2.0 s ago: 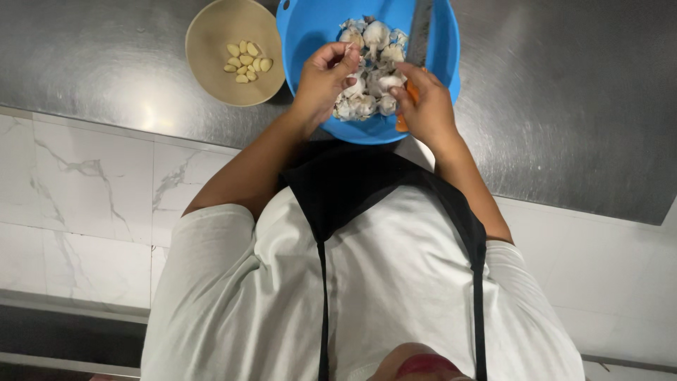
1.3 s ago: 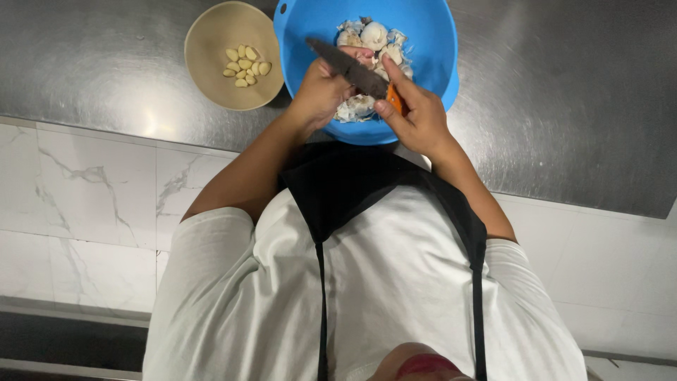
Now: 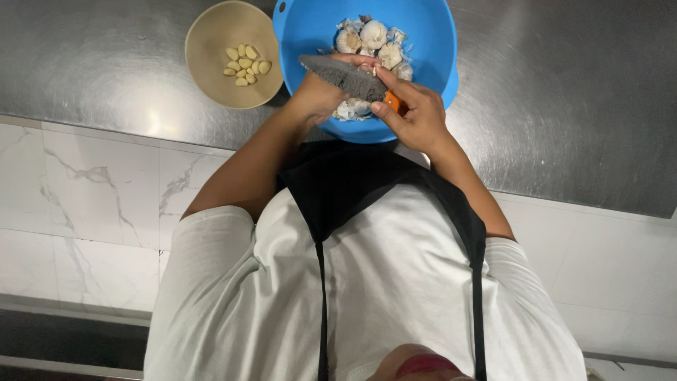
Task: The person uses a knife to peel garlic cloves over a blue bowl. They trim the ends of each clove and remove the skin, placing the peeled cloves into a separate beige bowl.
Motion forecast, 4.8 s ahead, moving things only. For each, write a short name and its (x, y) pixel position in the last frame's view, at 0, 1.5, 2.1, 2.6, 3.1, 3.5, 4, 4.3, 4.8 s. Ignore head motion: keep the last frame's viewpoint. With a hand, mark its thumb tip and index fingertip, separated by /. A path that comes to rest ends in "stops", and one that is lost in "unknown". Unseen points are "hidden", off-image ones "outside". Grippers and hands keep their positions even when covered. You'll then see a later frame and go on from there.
orange-handled knife: (363, 85) (380, 64) (388, 64) (375, 70) (374, 68) (377, 70) (391, 67) (371, 65) (370, 64)
garlic clove: (373, 71) (368, 59) (361, 74) (364, 65) (361, 63) (360, 65) (352, 64) (360, 62) (359, 61)
left hand: (371, 82)/(386, 55) (373, 48)/(372, 39) (363, 68)/(372, 61) (369, 73)/(370, 51) (365, 64)/(365, 48) (364, 65)/(366, 49) (358, 66)/(356, 50) (368, 66)/(363, 51) (365, 65)/(362, 51)
right hand: (371, 108)/(379, 69) (390, 73)/(374, 53) (395, 76)/(384, 52) (386, 90)/(373, 62) (385, 83)/(371, 61) (390, 80)/(368, 66) (396, 78)/(387, 46) (381, 87)/(371, 53) (380, 84)/(369, 57)

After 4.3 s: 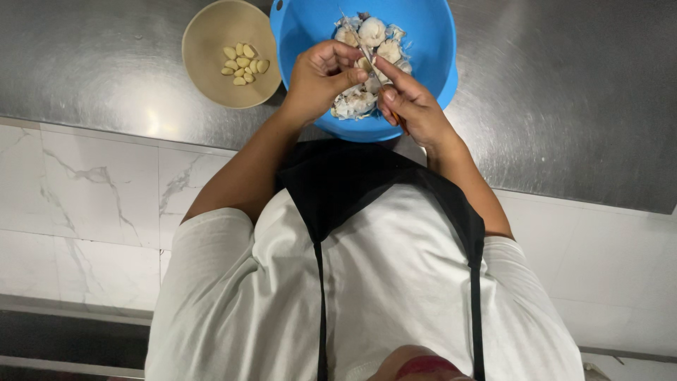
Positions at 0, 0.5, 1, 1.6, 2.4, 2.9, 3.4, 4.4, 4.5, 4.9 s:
orange-handled knife: (374, 68) (373, 67) (380, 65) (382, 67) (389, 65) (386, 65) (388, 66) (396, 64) stops
left hand: (371, 69)/(366, 53) (368, 68)/(365, 54) (368, 63)/(368, 48) (361, 57)/(366, 49) (371, 62)/(368, 56) (376, 66)/(371, 61) (366, 61)/(365, 53) (365, 56)/(360, 44) (360, 59)/(361, 40) (360, 53)/(364, 31)
right hand: (385, 90)/(374, 56) (384, 87)/(372, 59) (393, 76)/(370, 62) (391, 75)/(376, 51) (401, 75)/(371, 62) (398, 76)/(372, 54) (401, 72)/(374, 60) (406, 69)/(385, 48) (410, 71)/(383, 58) (416, 64)/(378, 65)

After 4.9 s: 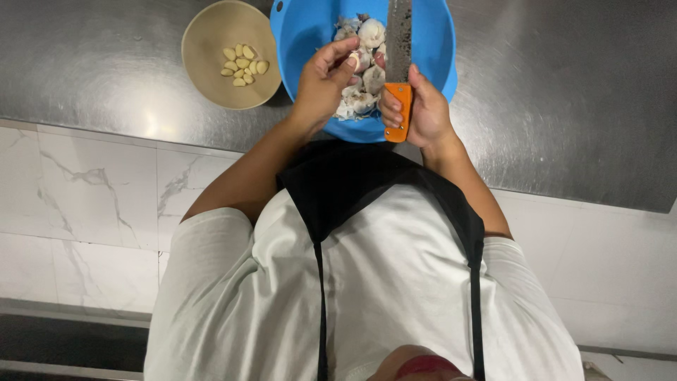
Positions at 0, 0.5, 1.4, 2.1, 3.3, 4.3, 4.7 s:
orange-handled knife: (398, 64) (365, 81) (365, 78) (388, 58) (384, 66) (390, 67) (394, 70)
garlic clove: (354, 60) (362, 59) (364, 60) (367, 71) (366, 72) (373, 70) (367, 69)
left hand: (360, 52)/(364, 30) (365, 57)/(372, 31) (369, 59)/(373, 38) (367, 67)/(374, 51) (366, 68)/(370, 53) (375, 72)/(364, 50) (368, 71)/(365, 54)
right hand: (416, 62)/(378, 63) (370, 104)/(374, 59) (370, 99)/(375, 58) (395, 80)/(391, 49) (393, 90)/(383, 57) (403, 82)/(383, 60) (407, 83)/(390, 53)

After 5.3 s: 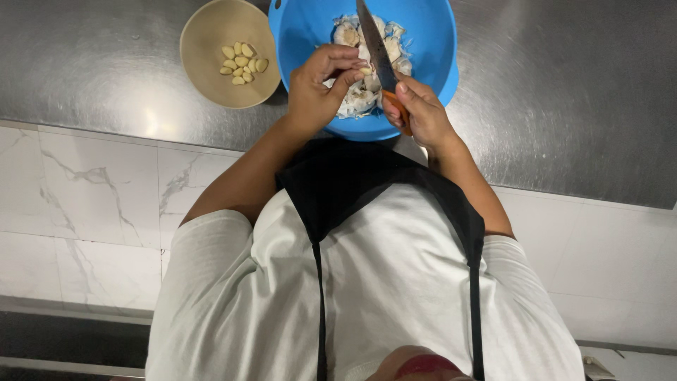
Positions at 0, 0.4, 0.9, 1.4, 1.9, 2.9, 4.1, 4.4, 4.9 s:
orange-handled knife: (383, 67) (376, 69) (387, 69) (372, 74) (371, 73) (365, 82) (369, 77) (370, 77) (375, 72)
right hand: (400, 82)/(375, 69) (393, 90)/(372, 63) (400, 75)/(381, 57) (388, 93)/(374, 63) (387, 96)/(374, 64) (377, 103)/(373, 65) (377, 97)/(373, 61) (376, 98)/(375, 62) (385, 93)/(378, 63)

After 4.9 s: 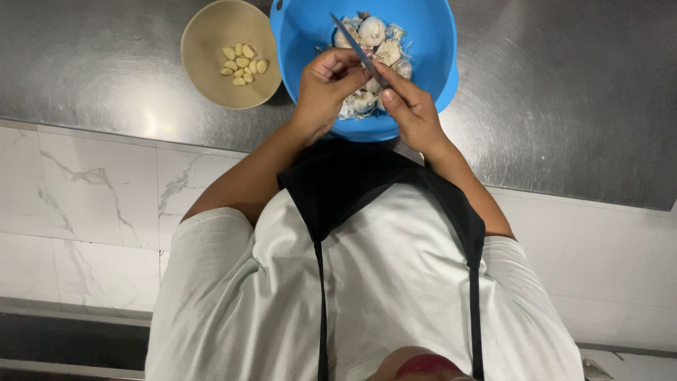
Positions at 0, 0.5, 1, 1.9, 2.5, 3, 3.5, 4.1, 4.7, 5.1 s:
orange-handled knife: (374, 72) (365, 81) (364, 84) (389, 61) (362, 82) (368, 76) (382, 61) (367, 78) (373, 67) (365, 74)
left hand: (369, 70)/(368, 52) (358, 66)/(367, 44) (358, 68)/(369, 47) (350, 57)/(363, 48) (358, 63)/(370, 47) (359, 69)/(369, 57) (356, 67)/(364, 56) stops
right hand: (384, 92)/(377, 63) (378, 105)/(379, 61) (372, 105)/(374, 63) (390, 84)/(392, 48) (373, 104)/(373, 62) (380, 99)/(373, 67) (394, 87)/(385, 59) (375, 100)/(381, 52) (381, 90)/(375, 57) (375, 95)/(370, 60)

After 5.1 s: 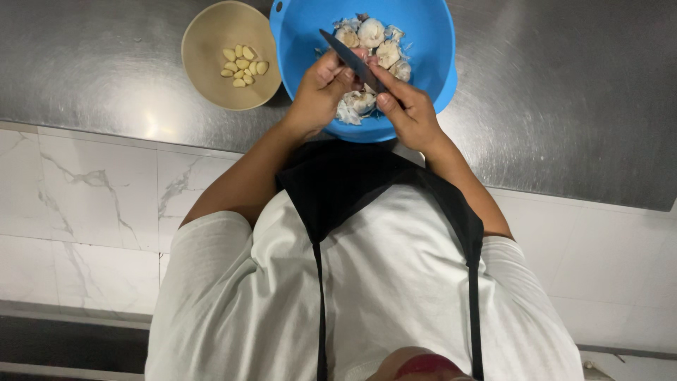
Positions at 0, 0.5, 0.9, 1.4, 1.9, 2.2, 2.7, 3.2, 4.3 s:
orange-handled knife: (367, 76) (383, 67) (369, 77) (368, 72) (369, 69) (381, 66) (368, 71) (382, 59) (417, 42)
garlic clove: (361, 68) (360, 71) (358, 68) (359, 66) (359, 65) (360, 67) (360, 68) (246, 63) (246, 63)
left hand: (357, 64)/(368, 45) (366, 70)/(368, 49) (363, 73)/(355, 37) (362, 61)/(365, 47) (361, 62)/(364, 48) (360, 62)/(365, 46) (363, 70)/(361, 41) (323, 75)/(328, 49) (387, 79)/(390, 76)
right hand: (376, 96)/(372, 62) (396, 80)/(379, 59) (386, 98)/(370, 69) (385, 91)/(366, 63) (385, 89)/(368, 64) (394, 83)/(376, 61) (384, 94)/(370, 64) (398, 62)/(381, 88) (434, 39)/(398, 32)

